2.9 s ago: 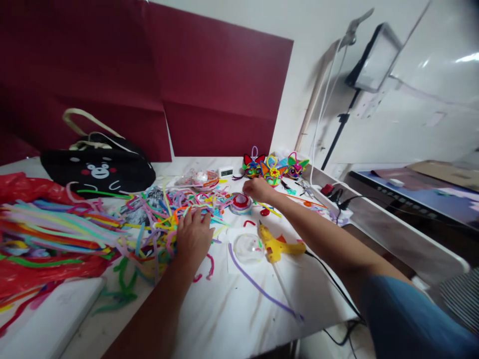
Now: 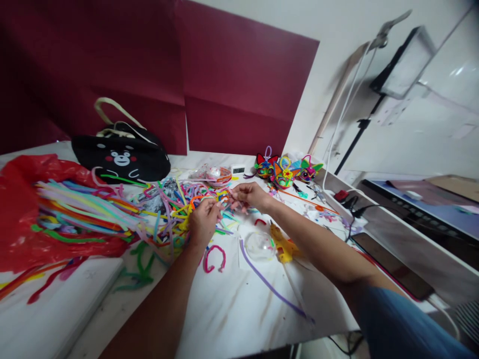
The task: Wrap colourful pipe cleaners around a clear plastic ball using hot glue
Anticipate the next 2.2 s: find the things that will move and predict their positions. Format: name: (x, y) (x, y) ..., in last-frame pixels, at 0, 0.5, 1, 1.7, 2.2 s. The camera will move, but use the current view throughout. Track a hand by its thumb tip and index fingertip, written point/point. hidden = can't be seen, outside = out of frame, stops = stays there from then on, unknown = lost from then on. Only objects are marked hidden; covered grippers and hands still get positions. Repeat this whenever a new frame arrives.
short orange pipe cleaner: (224, 199) (226, 202) (234, 203) stops
left hand: (220, 203)/(219, 205) (224, 207)/(224, 205) (231, 204)/(230, 206) (236, 208)/(232, 209) (233, 208)/(229, 209)
right hand: (227, 196)/(231, 196) (226, 206)/(231, 201) (233, 212)/(237, 201) (232, 213)/(238, 205) (234, 210)/(235, 199)

